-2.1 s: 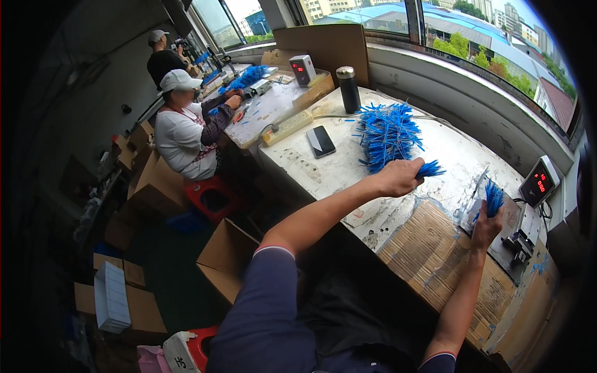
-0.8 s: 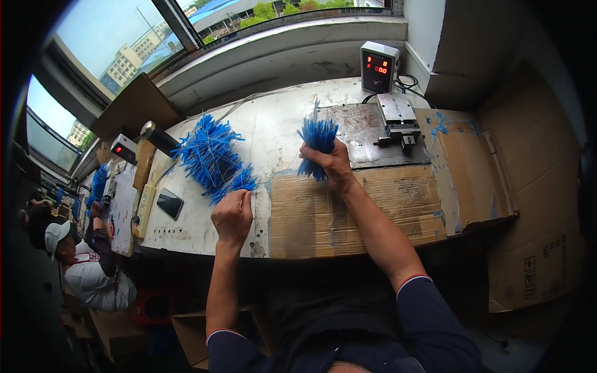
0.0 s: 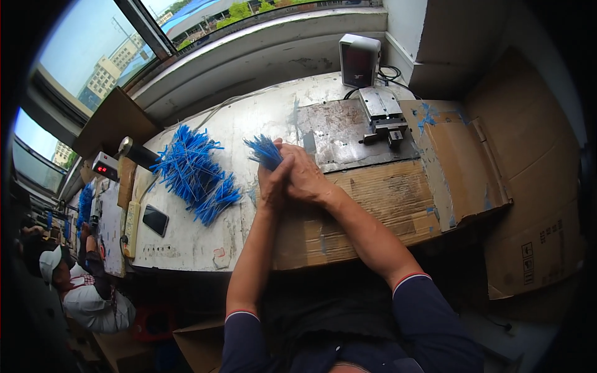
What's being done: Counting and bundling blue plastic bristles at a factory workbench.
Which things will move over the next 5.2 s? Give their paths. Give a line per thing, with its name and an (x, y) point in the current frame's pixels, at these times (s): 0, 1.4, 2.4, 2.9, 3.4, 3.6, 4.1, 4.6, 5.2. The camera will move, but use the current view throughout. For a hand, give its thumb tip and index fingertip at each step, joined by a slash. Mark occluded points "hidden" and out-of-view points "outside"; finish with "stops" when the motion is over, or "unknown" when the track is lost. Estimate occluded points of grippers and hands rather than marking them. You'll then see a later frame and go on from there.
large bundle of blue bristles: (271, 159) (285, 152) (265, 155) (260, 157) (257, 158) (257, 158) (284, 155) stops
left hand: (291, 156)/(281, 142) (304, 161)/(298, 155) (277, 150)/(275, 137) (273, 150)/(269, 135) (272, 154)/(269, 140) (271, 153)/(269, 141) (304, 164)/(301, 152) stops
right hand: (284, 176)/(276, 148) (287, 140)/(288, 137) (299, 138)/(301, 139) (295, 152)/(298, 154) (301, 133)/(303, 134) (323, 119)/(325, 121) (294, 142)/(292, 136) (286, 136)/(285, 135) (286, 149)/(284, 137)

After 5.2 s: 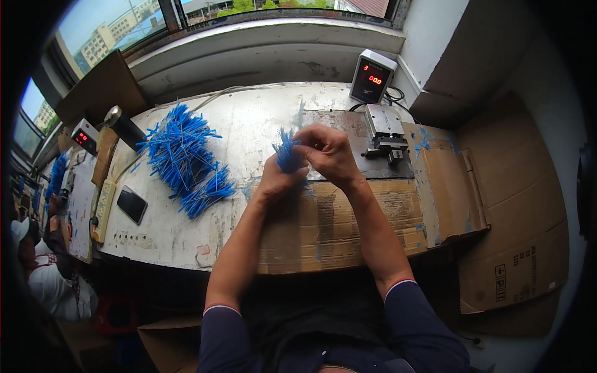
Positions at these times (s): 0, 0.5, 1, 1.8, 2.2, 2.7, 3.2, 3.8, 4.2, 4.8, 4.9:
large bundle of blue bristles: (288, 157) (294, 154) (295, 148) (294, 147) (296, 148) (295, 145) (294, 146) (296, 147) (293, 149) stops
small tuft of blue bristles: hidden hidden hidden hidden hidden hidden hidden hidden (351, 122) (321, 147) (317, 150)
left hand: (306, 171)/(302, 155) (311, 169)/(309, 157) (310, 170)/(308, 153) (310, 166)/(309, 152) (313, 166)/(308, 157) (312, 162)/(305, 146) (311, 159)/(300, 150) (312, 162)/(299, 147) (311, 164)/(303, 144) stops
right hand: (296, 150)/(296, 138) (298, 143)/(299, 139) (299, 131)/(300, 129) (300, 132)/(298, 126) (293, 140)/(295, 139) (308, 137)/(312, 135) (305, 138)/(308, 140) (296, 144)/(300, 143) (357, 111)/(352, 116) (298, 150)/(302, 151) (301, 148)/(303, 150)

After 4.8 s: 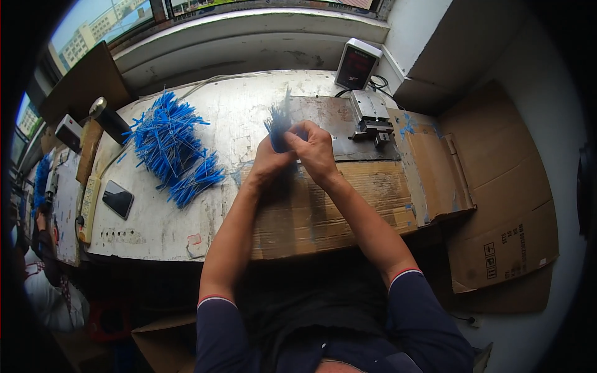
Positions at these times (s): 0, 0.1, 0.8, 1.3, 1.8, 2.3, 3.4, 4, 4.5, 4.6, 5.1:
small tuft of blue bristles: (311, 129) (306, 133) (310, 131) (311, 126) (339, 109) (368, 109) hidden (332, 121) (327, 120) (315, 127) (318, 132)
left hand: (300, 149)/(296, 135) (300, 151)/(296, 134) (296, 152)/(295, 138) (302, 156)/(299, 141) (301, 157)/(301, 136) (298, 156)/(299, 137) (292, 142)/(287, 136) (296, 150)/(293, 138) (296, 155)/(298, 139) (295, 157)/(299, 143) (299, 162)/(301, 150)
right hand: (288, 133)/(292, 135) (290, 131)/(292, 133) (293, 129)/(292, 130) (292, 128)/(294, 130) (322, 101)/(322, 105) (363, 99)/(360, 103) (331, 129)/(327, 117) (316, 116)/(311, 120) (317, 112)/(311, 114) (302, 124)/(297, 120) (300, 133)/(298, 123)

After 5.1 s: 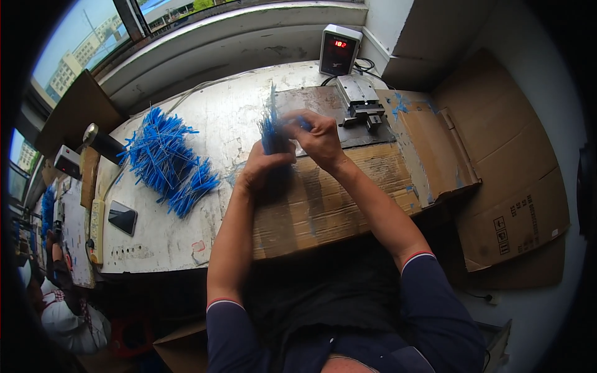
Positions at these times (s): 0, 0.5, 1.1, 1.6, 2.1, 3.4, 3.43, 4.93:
small tuft of blue bristles: (304, 124) (307, 123) (316, 118) (328, 105) (341, 97) (331, 89) (331, 89) (327, 72)
left hand: (290, 157)/(291, 145) (287, 152)/(289, 144) (292, 153)/(294, 138) (298, 154)/(295, 136) (303, 159)/(301, 140) (298, 154)/(298, 136) stops
right hand: (286, 128)/(283, 118) (290, 128)/(292, 126) (303, 116)/(307, 119) (317, 97)/(321, 98) (335, 84)/(323, 81) (346, 67)/(327, 99) (348, 69)/(329, 99) (309, 69)/(301, 82)

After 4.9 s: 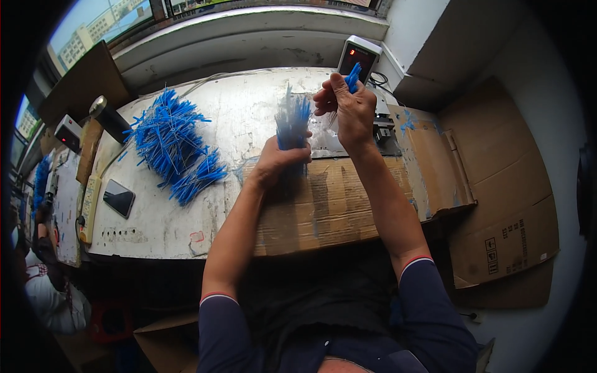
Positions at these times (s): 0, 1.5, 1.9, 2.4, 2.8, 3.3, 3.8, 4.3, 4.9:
large bundle of blue bristles: (293, 133) (274, 131) (273, 131) (249, 135) (267, 138) (266, 134) (270, 131) (288, 142) (289, 146)
small tuft of blue bristles: (352, 81) (342, 104) (331, 112) (333, 128) (350, 115) (330, 110) (347, 95) (325, 116) (333, 112)
left hand: (309, 152)/(308, 136) (292, 135)/(289, 128) (291, 135)/(287, 135) (260, 123)/(264, 127) (282, 129)/(282, 129) (281, 129)/(280, 126) (287, 134)/(285, 128) (304, 153)/(302, 142) (302, 164)/(302, 149)
right hand: (336, 75)/(325, 86) (330, 96)/(320, 104) (317, 107)/(314, 112) (329, 120)/(321, 126) (343, 105)/(335, 110) (335, 118)/(336, 115) (334, 96)/(332, 100) (305, 124)/(301, 120) (312, 120)/(311, 120)

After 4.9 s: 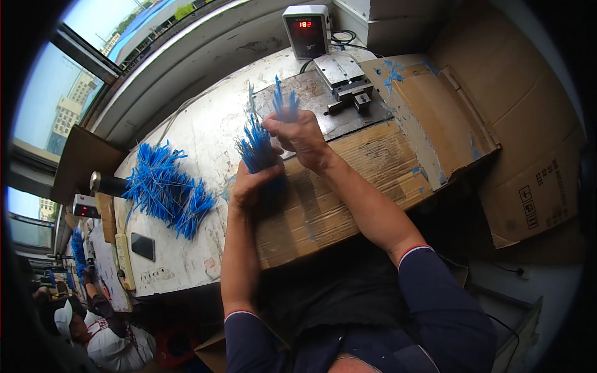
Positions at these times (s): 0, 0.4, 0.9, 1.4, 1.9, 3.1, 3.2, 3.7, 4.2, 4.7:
large bundle of blue bristles: (259, 155) (257, 155) (254, 156) (257, 156) (259, 156) (261, 155) (256, 157) (256, 158) (260, 160) (266, 165)
small tuft of blue bristles: (285, 104) (306, 94) (334, 84) (293, 98) (284, 106) (353, 80) (318, 92) (286, 110) (289, 110) (292, 113)
left hand: (278, 169)/(276, 151) (277, 170)/(277, 152) (273, 171)/(275, 151) (272, 170)/(278, 151) (276, 170)/(280, 154) (277, 171)/(281, 155) (273, 171)/(279, 155) (269, 171)/(276, 153) (274, 176)/(280, 158) (278, 182)/(284, 163)
right hand: (265, 123)/(265, 123) (281, 104)/(282, 107) (311, 81)/(302, 89) (282, 107)/(281, 114) (266, 119)/(269, 122) (330, 77)/(322, 80) (300, 96)/(295, 99) (267, 127)/(270, 128) (275, 129)/(274, 127) (287, 142)/(281, 135)

